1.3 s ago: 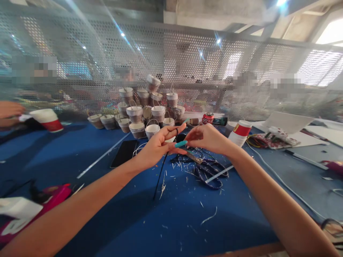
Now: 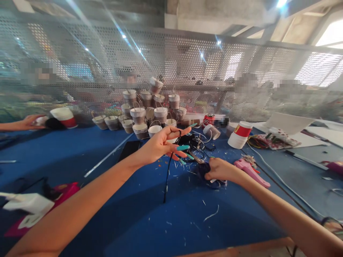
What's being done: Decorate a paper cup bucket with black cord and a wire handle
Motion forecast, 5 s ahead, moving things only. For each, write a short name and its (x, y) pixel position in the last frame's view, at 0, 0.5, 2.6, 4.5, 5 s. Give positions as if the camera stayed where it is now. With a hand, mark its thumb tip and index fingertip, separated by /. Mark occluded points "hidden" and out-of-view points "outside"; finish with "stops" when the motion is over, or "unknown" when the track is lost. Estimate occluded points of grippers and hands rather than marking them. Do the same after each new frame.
black cord piece: (168, 168) (164, 161) (175, 173) (157, 169) (157, 173)
blue-handled scissors: (205, 168) (201, 147) (221, 132) hidden (207, 146)
left hand: (182, 146)/(181, 137) (177, 141)/(175, 130) (193, 142)/(198, 134) (183, 143)/(186, 129) (187, 151)/(195, 134)
right hand: (206, 175)/(210, 172) (202, 154)/(204, 148) (218, 137)/(211, 134) unknown

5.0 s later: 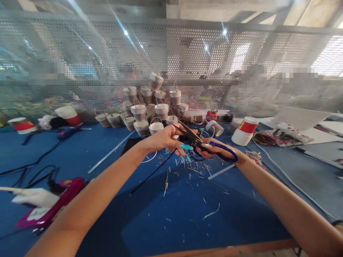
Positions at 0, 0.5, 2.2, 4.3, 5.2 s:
black cord piece: (155, 171) (155, 169) (141, 171) hidden hidden
blue-handled scissors: (206, 144) (207, 146) (216, 141) (204, 158) (204, 158)
translucent white ribbed sheet: (196, 113) (196, 113) (196, 113) hidden (181, 121)
left hand: (186, 149)/(195, 131) (186, 149)/(196, 131) (175, 146)/(182, 136) (149, 136)/(145, 137) (183, 127)/(180, 123)
right hand: (204, 146)/(200, 153) (211, 147)/(201, 156) (208, 135)/(216, 146) unknown

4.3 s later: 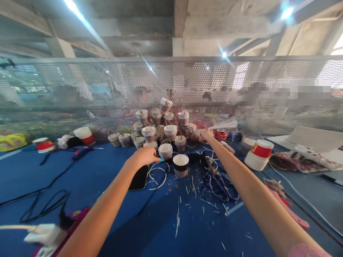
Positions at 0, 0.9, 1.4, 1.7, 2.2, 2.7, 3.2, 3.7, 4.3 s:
translucent white ribbed sheet: hidden (199, 159) (208, 160) (198, 164) (206, 172) (204, 206) (213, 186) (209, 189) (209, 188)
left hand: (160, 160)/(156, 161) (197, 157)/(193, 151) (191, 153)/(189, 149) (207, 166)/(198, 152) (187, 164)/(184, 150) (188, 197)/(181, 159) (172, 177)/(170, 158) (152, 165)/(137, 157) (150, 166)/(143, 156)

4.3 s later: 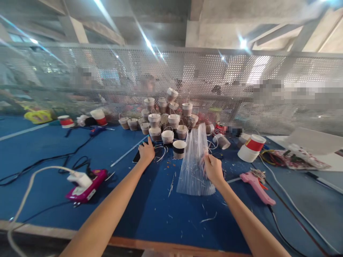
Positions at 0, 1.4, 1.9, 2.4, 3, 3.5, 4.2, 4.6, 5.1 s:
blue-handled scissors: (210, 165) (210, 165) (210, 165) (210, 165) (210, 165) (210, 165) (214, 155) (218, 147) (202, 163)
translucent white ribbed sheet: (196, 161) hidden (191, 166) (193, 146) (196, 122) (178, 106) (179, 116) (178, 110) (171, 111)
right hand: (206, 153)/(204, 164) (188, 234)/(167, 228) unknown

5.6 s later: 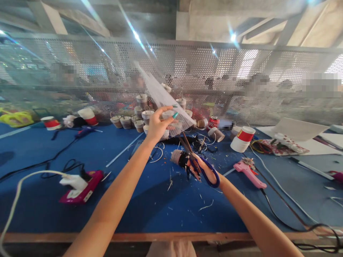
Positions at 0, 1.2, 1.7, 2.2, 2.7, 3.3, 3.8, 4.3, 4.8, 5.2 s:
translucent white ribbed sheet: (165, 104) (180, 116) (182, 116) stops
left hand: (176, 116)/(173, 108) (178, 137)/(183, 117) (182, 139)/(186, 117) stops

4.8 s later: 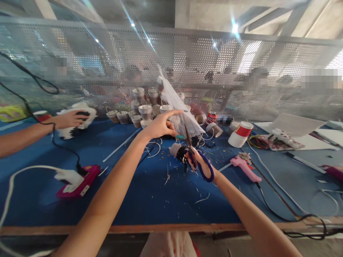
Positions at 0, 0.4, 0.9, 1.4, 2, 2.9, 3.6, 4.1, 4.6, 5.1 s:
translucent white ribbed sheet: (180, 111) (179, 110) (179, 109) (180, 109) (183, 109) (186, 107) (186, 108) (187, 113) (186, 113) (189, 111)
left hand: (179, 136)/(184, 112) (179, 136)/(184, 112) (178, 136)/(182, 111) (178, 135)/(183, 111) (178, 135)/(183, 111) (178, 135)/(183, 111) (179, 136)/(185, 111) (180, 138)/(187, 114) (181, 139)/(187, 114) (184, 140)/(191, 115)

